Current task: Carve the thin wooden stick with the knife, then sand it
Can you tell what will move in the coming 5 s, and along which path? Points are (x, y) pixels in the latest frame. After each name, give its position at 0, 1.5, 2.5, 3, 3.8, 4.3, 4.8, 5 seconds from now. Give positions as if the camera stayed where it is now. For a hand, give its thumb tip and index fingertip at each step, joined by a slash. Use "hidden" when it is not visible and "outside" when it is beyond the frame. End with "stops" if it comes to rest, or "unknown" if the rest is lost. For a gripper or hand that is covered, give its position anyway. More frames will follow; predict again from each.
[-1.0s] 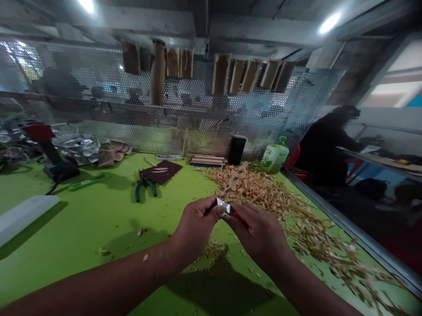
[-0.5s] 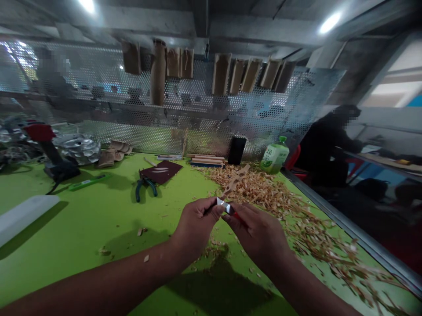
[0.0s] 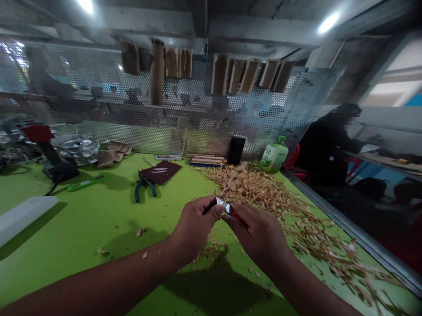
thin carved wooden stick: (229, 185) (227, 184) (230, 185) (230, 185) (226, 184) (226, 185) (218, 179) (218, 179)
red utility knife: (234, 214) (234, 214) (235, 213) (235, 214) (234, 213) (235, 212) (246, 196) (248, 195)
left hand: (226, 206)/(228, 211) (226, 205)/(227, 206) (226, 207)/(226, 214) (225, 205)/(227, 214) (227, 206)/(228, 203) (224, 203)/(224, 206) (215, 195)/(220, 195) (218, 197)/(217, 193)
right hand: (226, 216)/(225, 212) (227, 216)/(227, 212) (226, 215)/(226, 212) (226, 215)/(226, 213) (226, 216)/(224, 212) (227, 213)/(228, 210) (244, 193)/(240, 192) (244, 191)/(242, 197)

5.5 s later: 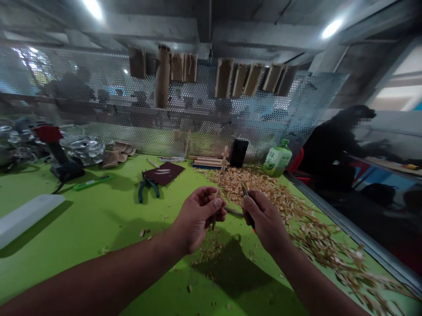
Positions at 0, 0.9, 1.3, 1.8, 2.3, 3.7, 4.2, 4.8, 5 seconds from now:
thin carved wooden stick: (220, 182) (228, 179) (230, 180) (230, 181) (231, 183) (218, 180) (219, 180) (223, 181) (227, 181)
red utility knife: (248, 202) (237, 209) (236, 213) (237, 214) (236, 214) (246, 202) (242, 206) (244, 209) (239, 211)
left hand: (225, 201)/(216, 192) (223, 200)/(226, 197) (231, 208)/(233, 197) (233, 210)/(234, 198) (230, 210)/(231, 203) (215, 194)/(216, 206) (220, 204)/(224, 200) (220, 200)/(227, 201) (225, 203)/(230, 207)
right hand: (244, 196)/(245, 207) (231, 213)/(227, 201) (231, 216)/(226, 205) (231, 216)/(228, 207) (231, 217)/(227, 206) (240, 203)/(238, 206) (235, 207)/(237, 213) (233, 209)/(234, 211) (229, 213)/(230, 211)

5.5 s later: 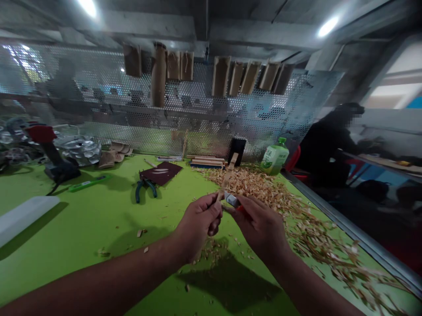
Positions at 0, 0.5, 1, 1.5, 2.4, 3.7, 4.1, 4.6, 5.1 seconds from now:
left hand: (225, 204)/(230, 204) (226, 205)/(230, 202) (231, 210)/(233, 206) (222, 201)/(225, 207) (216, 198)/(221, 197) (223, 203)/(225, 191) (225, 205)/(220, 192) (225, 205)/(223, 195) (218, 199)/(225, 201)
right hand: (232, 209)/(232, 203) (227, 212)/(227, 213) (229, 213)/(228, 207) (228, 213)/(229, 212) (233, 208)/(234, 209) (228, 208)/(228, 210) (230, 207)/(229, 206) (230, 207)/(231, 210) (227, 210)/(228, 213)

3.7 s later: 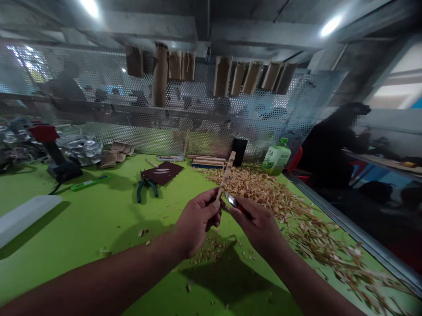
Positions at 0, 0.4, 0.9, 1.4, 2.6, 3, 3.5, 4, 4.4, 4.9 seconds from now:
thin carved wooden stick: (224, 180) (222, 182) (219, 181) (223, 178) (234, 183) (233, 184) (232, 183) (234, 185) stops
red utility knife: (239, 206) (241, 206) (240, 206) (238, 208) (236, 215) stops
left hand: (225, 203)/(227, 191) (226, 205)/(222, 192) (226, 205)/(224, 195) (220, 199)/(227, 201) (227, 207)/(230, 206) (227, 207)/(232, 205) (226, 207)/(231, 207) (226, 207)/(227, 213) stops
right hand: (230, 208)/(230, 210) (231, 208)/(231, 206) (231, 208)/(232, 210) (228, 210)/(229, 214) (227, 217)/(226, 214) stops

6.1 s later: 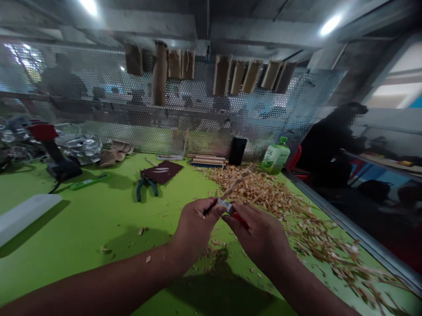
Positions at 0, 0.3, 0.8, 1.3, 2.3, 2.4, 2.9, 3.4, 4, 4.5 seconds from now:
thin carved wooden stick: (233, 185) (231, 182) (233, 184) (233, 184) (233, 184) (233, 184) (234, 183) (232, 183) (232, 184) (222, 181)
left hand: (225, 205)/(227, 213) (226, 206)/(229, 212) (226, 206)/(230, 209) (226, 206)/(230, 209) (226, 205)/(229, 210) (226, 205)/(229, 211) (226, 206)/(229, 213) (225, 206)/(227, 213) (227, 205)/(229, 210) (218, 196)/(221, 203)

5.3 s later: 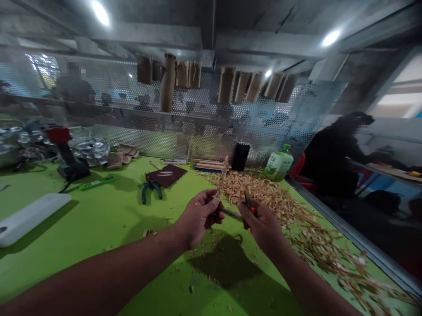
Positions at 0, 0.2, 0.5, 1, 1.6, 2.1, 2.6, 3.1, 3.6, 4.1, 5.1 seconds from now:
thin carved wooden stick: (221, 182) (220, 180) (217, 179) (217, 188) (174, 169) (147, 161) (151, 166) (156, 167) (195, 174) hidden hidden
red utility knife: (252, 208) (250, 209) (246, 212) (240, 209) (237, 225) stops
dark sandpaper sheet: (167, 176) (167, 176) (167, 176) (167, 176) (167, 176) (167, 176) (172, 176) (184, 168) (225, 185) (232, 181) (217, 190)
left hand: (223, 200)/(218, 194) (223, 199)/(219, 193) (218, 192)/(216, 196) (219, 197)/(221, 194) (181, 159)/(184, 160) (145, 148)/(150, 148) (150, 150)/(154, 151) (166, 155)/(166, 156) (207, 190)/(203, 175) unknown
right hand: (239, 204)/(238, 210) (236, 203)/(235, 209) (233, 205)/(230, 202) (230, 211)/(227, 203) (235, 206)/(232, 209) (209, 218)/(208, 214) (165, 185)/(166, 179) (196, 168)/(196, 170) (244, 188)/(242, 189) (254, 186)/(252, 185) (237, 194)/(233, 197)

